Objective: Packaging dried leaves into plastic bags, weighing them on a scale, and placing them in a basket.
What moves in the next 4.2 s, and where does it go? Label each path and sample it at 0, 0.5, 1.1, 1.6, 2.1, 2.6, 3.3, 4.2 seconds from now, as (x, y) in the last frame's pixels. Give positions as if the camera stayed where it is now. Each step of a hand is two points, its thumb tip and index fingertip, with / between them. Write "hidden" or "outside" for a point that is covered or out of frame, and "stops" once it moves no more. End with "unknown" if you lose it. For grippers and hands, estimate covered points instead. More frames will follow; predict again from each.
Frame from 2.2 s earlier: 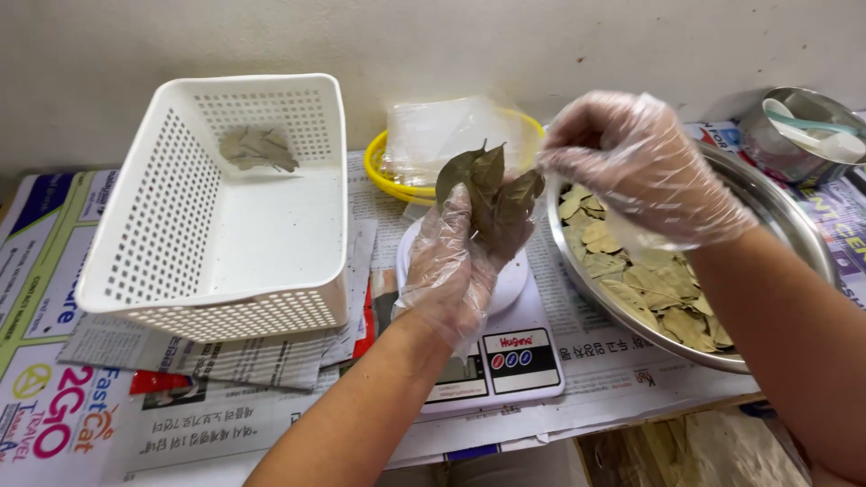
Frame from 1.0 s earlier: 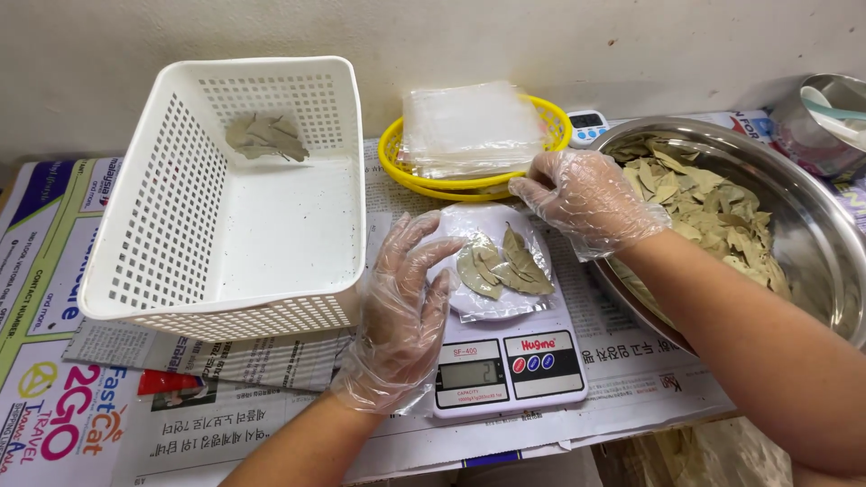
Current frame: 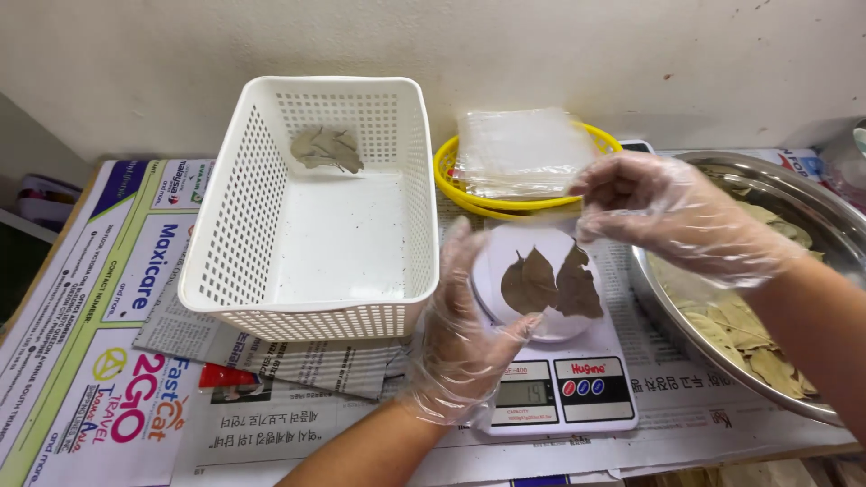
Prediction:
clear bag of bay leaves: (548, 271) (540, 280) (348, 143) (361, 146) stops
clear plastic bag for bay leaves: hidden hidden hidden hidden hidden hidden (572, 149) (701, 234)
left hand: (536, 320)/(479, 242) (532, 309)/(493, 258) (494, 294)/(471, 234) (497, 298)/(472, 236) (499, 299)/(473, 236) (511, 307)/(484, 235) (555, 304)/(527, 229) (673, 231)/(672, 249)
right hand: (584, 232)/(569, 195) (564, 255)/(569, 243) (386, 94)/(370, 117) (413, 81)/(408, 97) (382, 123)/(381, 74) (411, 67)/(439, 89) (615, 155)/(607, 149) (743, 231)/(741, 232)

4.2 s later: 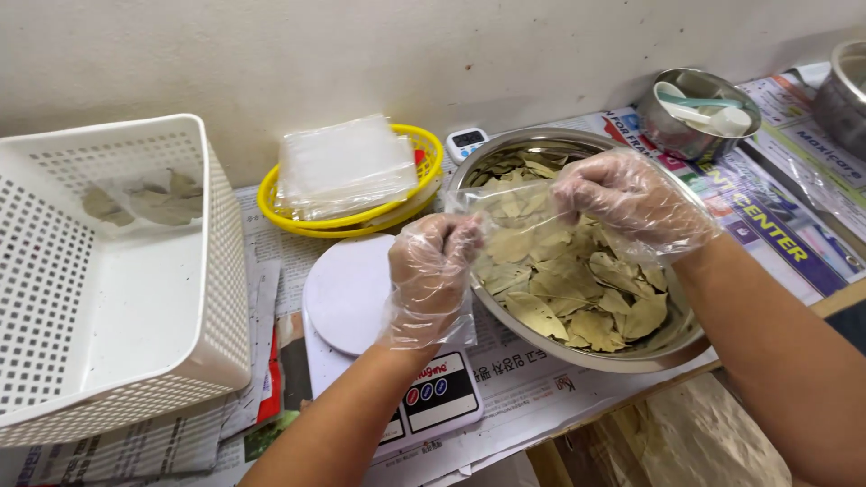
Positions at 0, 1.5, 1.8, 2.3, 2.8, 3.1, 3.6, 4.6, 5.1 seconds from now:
clear plastic bag for bay leaves: (511, 216) (459, 185) (461, 184) (470, 186) (476, 197) (478, 193) (469, 178) (478, 193) (474, 203)
bunch of large dried bay leaves: hidden (542, 118) (494, 155) (467, 173) (466, 185) (463, 185) (468, 175) (458, 202) (467, 206)
left hand: (480, 220)/(485, 238) (400, 197)/(425, 221) (407, 202)/(430, 214) (466, 203)/(446, 173) (476, 213)/(460, 198) (475, 212)/(462, 198) (446, 205)/(432, 177) (440, 207)/(424, 185) (466, 214)/(445, 197)
right hand: (550, 205)/(551, 206) (558, 121)/(580, 103) (505, 160)/(525, 144) (480, 170)/(496, 175) (489, 197)/(497, 199) (491, 176)/(509, 178) (513, 171)/(500, 151) (514, 157)/(528, 172) (490, 170)/(498, 158)

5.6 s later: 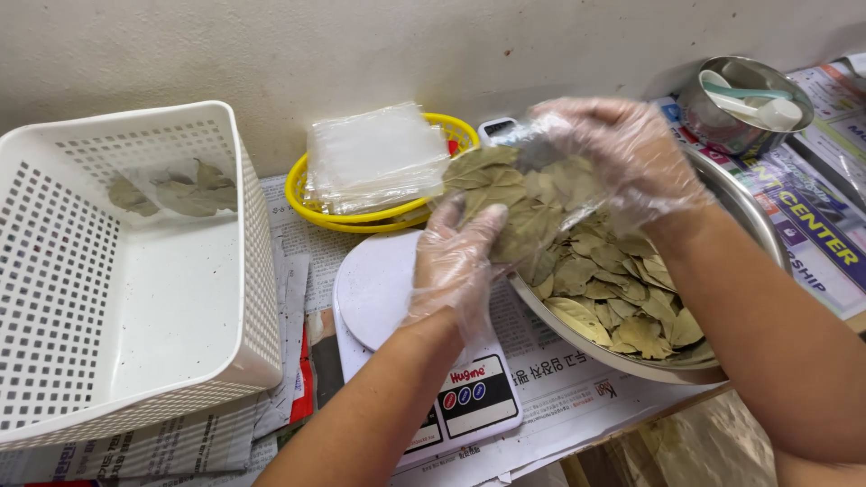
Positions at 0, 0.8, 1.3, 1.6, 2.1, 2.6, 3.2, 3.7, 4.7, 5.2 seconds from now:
clear plastic bag for bay leaves: (522, 192) (499, 184) (502, 184) (502, 183) (501, 183) (491, 194) (460, 188) (403, 307) stops
bunch of large dried bay leaves: (498, 196) (480, 192) (487, 192) (489, 191) (488, 192) (485, 197) (452, 198) (402, 316) (410, 312) (410, 312)
small dried bay leaf: hidden (579, 166) (566, 142) (573, 127) (538, 150) hidden hidden hidden hidden hidden
left hand: (505, 198)/(467, 185) (467, 196)/(454, 188) (475, 196)/(475, 184) (476, 195)/(477, 185) (479, 197)/(479, 186) (491, 190)/(496, 185) (463, 208)/(460, 195) (320, 324)/(305, 267) (365, 323)/(381, 287) (377, 322)/(378, 281)
right hand: (542, 118)/(546, 108) (590, 167)/(593, 164) (589, 135)/(594, 136) (596, 123)/(607, 112) (557, 143)/(567, 129) (527, 162)/(529, 150) (509, 168)/(501, 128) (422, 266)/(388, 235) (423, 209)/(446, 221) (408, 216)/(445, 225)

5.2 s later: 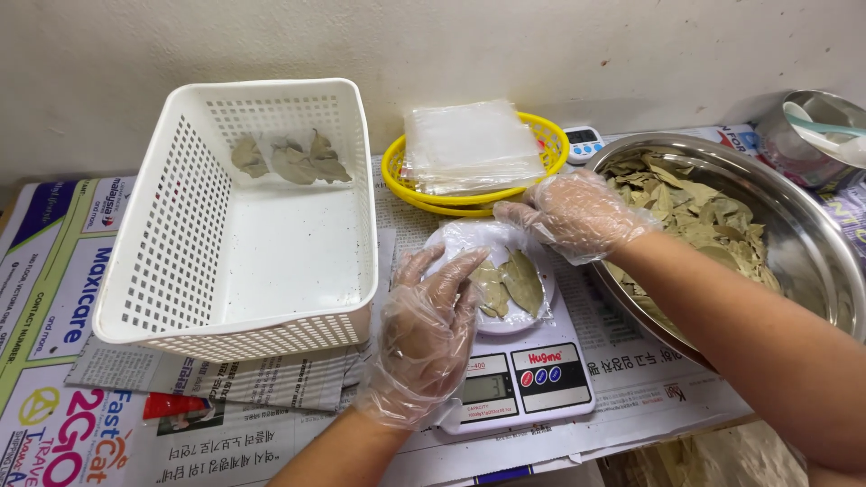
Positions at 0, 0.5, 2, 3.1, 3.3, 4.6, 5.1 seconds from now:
clear plastic bag for bay leaves: (503, 277) (505, 281) (506, 280) (497, 255) (497, 268) (501, 287) (501, 243)
bunch of large dried bay leaves: (503, 285) (502, 292) (500, 297) (495, 264) (495, 273) (501, 298) (497, 263)
left hand: (475, 290)/(480, 253) (477, 309)/(454, 231) (512, 313)/(499, 273) (499, 286)/(467, 235) (458, 269)/(418, 206) (494, 321)/(459, 235) (481, 277)/(402, 206)
right hand: (495, 203)/(522, 218) (519, 235)/(525, 231) (533, 239)/(528, 244) (531, 223)/(506, 163) (515, 227)/(484, 190) (505, 229)/(519, 227) (547, 202)/(521, 178)

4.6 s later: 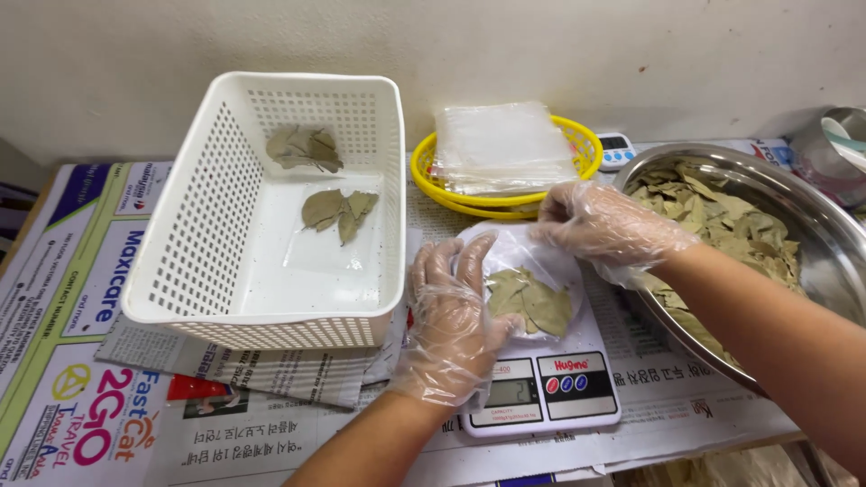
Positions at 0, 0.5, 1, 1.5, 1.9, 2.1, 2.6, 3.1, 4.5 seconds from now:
clear bag of bay leaves: (336, 227) (336, 227) (336, 227) (336, 227) (336, 227) (336, 227) (344, 209) (300, 172) (336, 145)
clear plastic bag for bay leaves: (528, 289) (544, 246) (292, 139) (292, 147) (304, 154) (314, 151) (321, 151) (294, 153) (283, 146)
bunch of large dried bay leaves: (528, 300) (539, 266) (291, 156) (293, 158) hidden hidden hidden hidden hidden
left hand: (517, 323)/(487, 236) (514, 279)/(440, 203) (510, 298)/(499, 287) (304, 259)/(311, 262) (259, 182)/(311, 165) (273, 190)/(274, 186) (298, 156)/(323, 135) (266, 117)/(271, 97) (260, 110)/(262, 108)
right hand: (533, 232)/(546, 230) (583, 207)/(557, 181) (349, 75)/(348, 88) (312, 108)/(305, 112) (320, 87)/(319, 92) (350, 148)/(341, 147) (335, 273)/(347, 237) (334, 238)/(361, 214) (351, 103)/(345, 112)

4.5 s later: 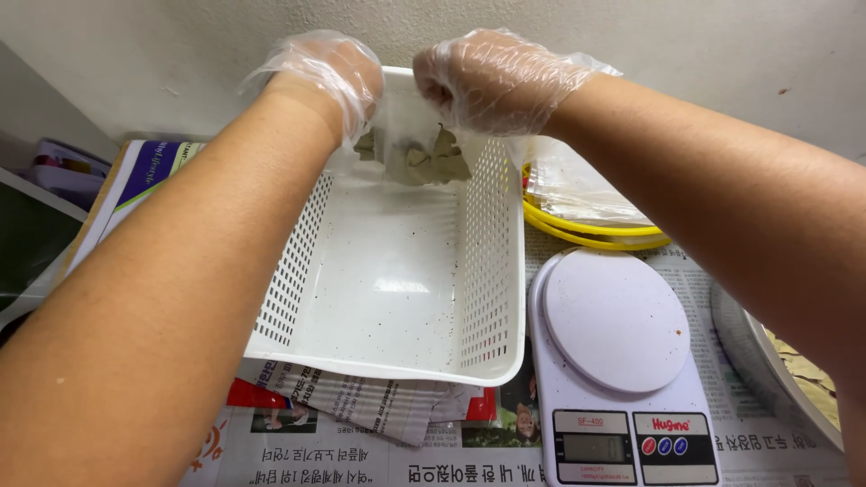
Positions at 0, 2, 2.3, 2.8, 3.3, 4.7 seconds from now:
clear bag of bay leaves: (426, 146) (447, 134) (435, 151) (439, 149) (448, 171) (448, 171)
clear plastic bag for bay leaves: (365, 141) (391, 140) (390, 156) (404, 161) (412, 168) (396, 158)
left hand: (349, 100)/(348, 98) (364, 128)/(351, 132) (355, 137)/(349, 116) (383, 191)/(389, 167) (384, 186)/(378, 178) (336, 103)/(335, 104)
right hand: (453, 103)/(445, 112) (458, 70)/(450, 86) (459, 96)/(471, 97) (487, 89)/(460, 81) unknown

